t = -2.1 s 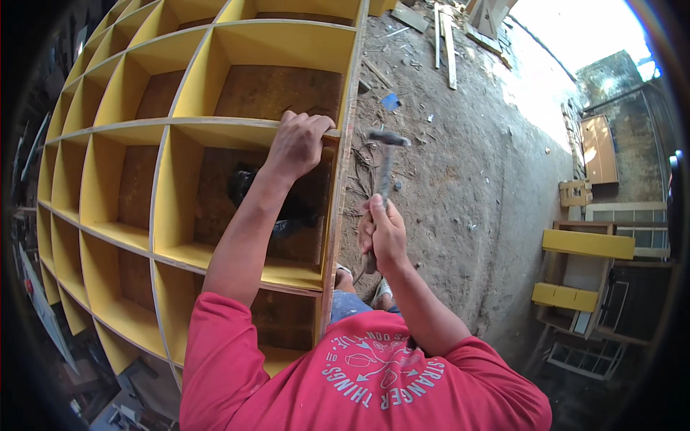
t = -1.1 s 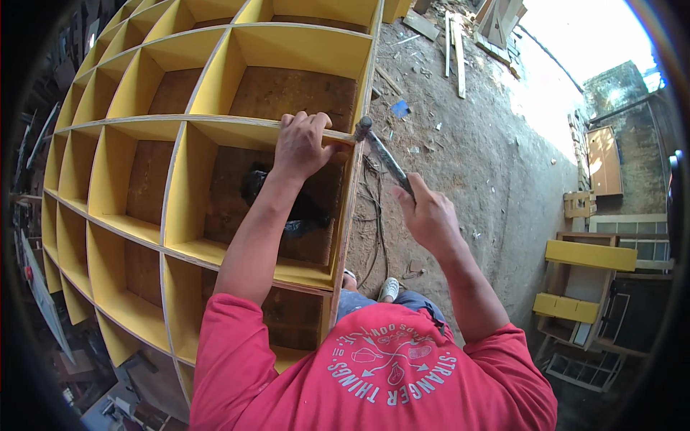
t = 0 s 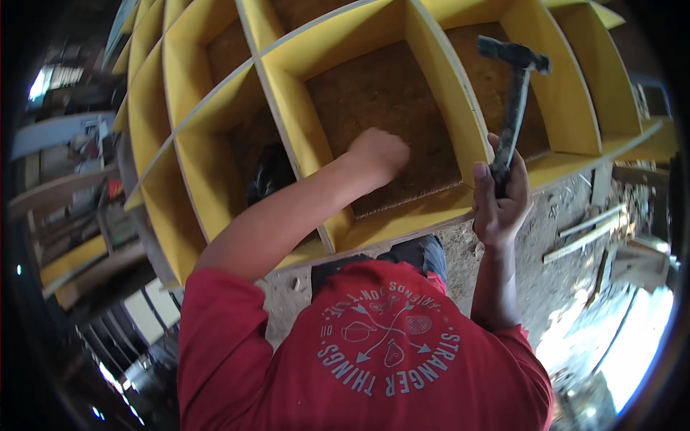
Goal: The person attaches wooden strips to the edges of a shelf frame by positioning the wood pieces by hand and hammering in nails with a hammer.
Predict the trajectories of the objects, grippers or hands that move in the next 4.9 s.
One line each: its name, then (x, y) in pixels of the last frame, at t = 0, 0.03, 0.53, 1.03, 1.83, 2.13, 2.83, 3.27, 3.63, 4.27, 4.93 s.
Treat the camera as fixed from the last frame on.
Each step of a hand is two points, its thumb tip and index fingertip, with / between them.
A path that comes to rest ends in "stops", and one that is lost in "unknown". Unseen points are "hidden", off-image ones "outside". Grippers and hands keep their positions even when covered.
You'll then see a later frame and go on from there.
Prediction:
hammer: (514, 108) (515, 109) (515, 120) (514, 122) (514, 110) (438, 209) (280, 222) (335, 247) (377, 264) (435, 286) (409, 257)
small metal nail: hidden hidden hidden (262, 228) (283, 237) (282, 236) (258, 240) (260, 237) (259, 237) hidden hidden
left hand: (383, 167)/(387, 162) (391, 167)/(394, 163) (414, 166)/(413, 164) (262, 235)/(258, 229) (282, 241)/(279, 238) (282, 242)/(279, 237) (258, 245)/(255, 243) (259, 243)/(255, 241) (258, 242)/(254, 241) (350, 270)/(350, 263) (365, 228)/(363, 227)
right hand: (480, 164)/(494, 142) (481, 165)/(494, 143) (479, 169)/(493, 143) (488, 163)/(499, 137) (503, 149)/(506, 127) (445, 249)/(453, 210) (323, 240)/(291, 206) (317, 229)/(324, 232) (326, 227)/(333, 228) (457, 300)/(466, 281) (432, 263)/(430, 250)

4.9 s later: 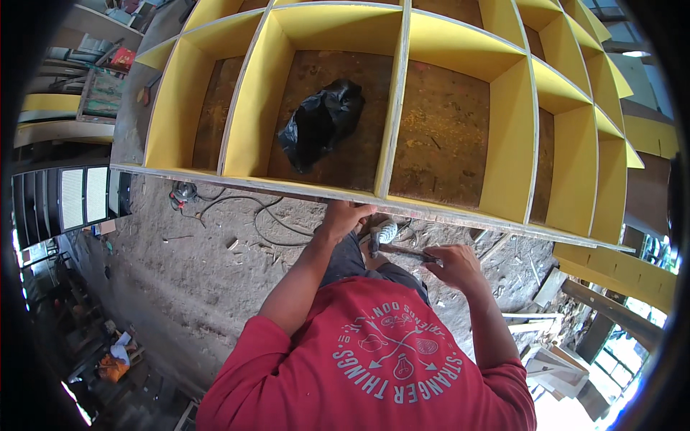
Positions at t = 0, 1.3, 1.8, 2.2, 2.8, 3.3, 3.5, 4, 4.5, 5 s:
hammer: (405, 252) (392, 245) (397, 242) (395, 251) (394, 254) (395, 252) (393, 258) (394, 246) (394, 275) (389, 249)
left hand: (376, 207)/(373, 205) (368, 207)/(367, 201) (372, 198)/(372, 198) (374, 197)/(375, 196) (359, 207)/(356, 206) (394, 157)/(379, 159) (396, 157)/(386, 161) stops
right hand: (426, 266)/(427, 254) (416, 259)/(410, 243) (418, 253)/(410, 242) (416, 260)/(407, 250) (416, 263)/(408, 248) (417, 266)/(409, 249) (414, 269)/(407, 254) (413, 257)/(405, 245) (412, 276)/(403, 265) (411, 258)/(403, 248)

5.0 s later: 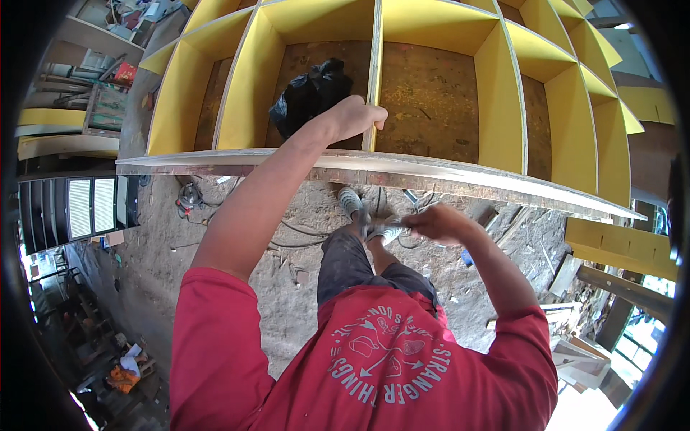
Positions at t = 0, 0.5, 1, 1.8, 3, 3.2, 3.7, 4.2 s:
hammer: (388, 224) (392, 205) (400, 257) (390, 229) (389, 212) (392, 197) (397, 256) (390, 200)
right hand: (411, 231)/(402, 222) (416, 215)/(410, 202) (414, 249)/(403, 241) (413, 237)/(407, 231) (410, 223)/(400, 207) (417, 210)/(407, 197) (417, 250)/(401, 243) (411, 214)/(404, 203)

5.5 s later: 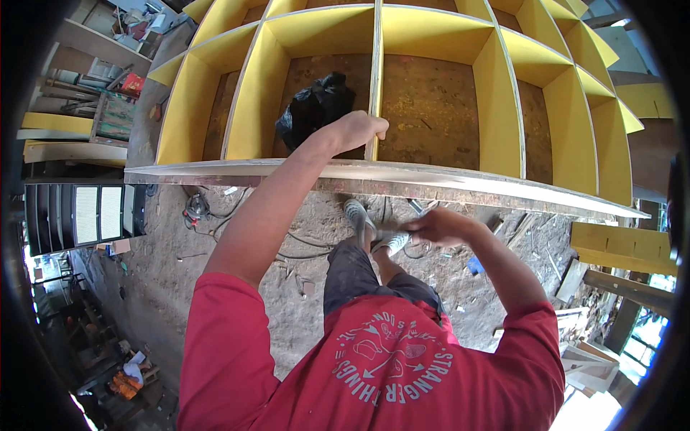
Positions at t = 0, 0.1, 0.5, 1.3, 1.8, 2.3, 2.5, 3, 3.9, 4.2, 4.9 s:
hammer: (390, 231) (407, 262) (398, 200) (391, 242) (395, 203) (391, 205) (409, 228) (441, 253) (399, 230) (400, 203) (415, 229)
small metal nail: (425, 124) (425, 124) (425, 124) (425, 124) (425, 124) (425, 124) (425, 124) hidden hidden hidden (375, 191)
left hand: (385, 130)/(378, 141) (388, 130)/(381, 142) (382, 131)/(375, 143) (384, 130)/(376, 140) (385, 132)/(376, 141) (378, 133)/(371, 140) (396, 94)/(399, 58) (418, 127)/(418, 123) (334, 195)/(341, 189) (331, 201)/(341, 192) (373, 183)/(375, 182)
right hand: (414, 241)/(401, 228) (426, 255)/(410, 248) (426, 211)/(415, 196) (418, 244)/(403, 235) (419, 216)/(409, 201) (414, 222)/(408, 205) (423, 251)/(423, 232) (438, 275)/(449, 258) (425, 248)/(423, 232) (426, 222)/(421, 207) (432, 251)/(434, 232)

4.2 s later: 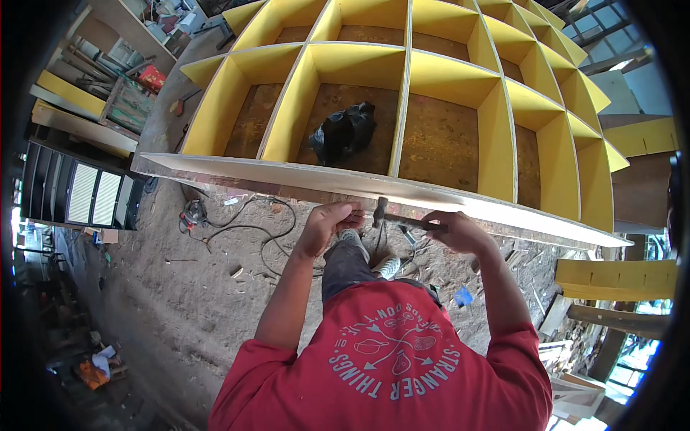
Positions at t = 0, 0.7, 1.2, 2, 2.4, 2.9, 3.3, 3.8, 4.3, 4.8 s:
hammer: (408, 221) (418, 245) (411, 247) (406, 240) (406, 240) (403, 269) (407, 230) (405, 285) (409, 227) (400, 279)
left hand: (350, 212)/(359, 205) (384, 203)/(384, 202) (384, 203)/(385, 202) (385, 202)/(385, 201) (384, 200)/(384, 201) (357, 187)/(352, 173) stops
right hand: (429, 238)/(425, 226) (433, 264)/(435, 250) (429, 262)/(427, 248) (429, 249)/(422, 237) (430, 250)/(421, 238) (427, 263)/(416, 254) (429, 241)/(420, 229) (428, 284)/(417, 277) (432, 236)/(422, 226) (421, 282)/(409, 271)

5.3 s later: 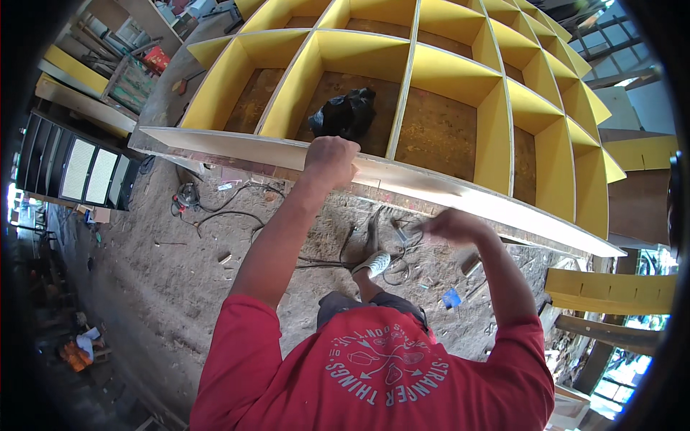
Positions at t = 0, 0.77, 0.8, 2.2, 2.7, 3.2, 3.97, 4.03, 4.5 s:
hammer: (401, 232) (389, 235) (387, 254) (396, 270) (391, 222) (400, 221) (393, 210) (400, 203) (423, 247)
left hand: (355, 170)/(350, 158) (353, 171)/(349, 161) (352, 170)/(348, 161) (355, 172)/(350, 160) (352, 168)/(348, 155) (353, 169)/(352, 157) (350, 170)/(348, 159) (350, 170)/(349, 160) (331, 122)/(336, 118)
right hand: (422, 235)/(412, 226) (416, 249)/(411, 242) (412, 257)/(407, 250) (419, 268)/(407, 264) (416, 234)/(405, 222) (421, 238)/(413, 232) (418, 222)/(411, 207) (418, 225)/(412, 209) (432, 266)/(433, 251)

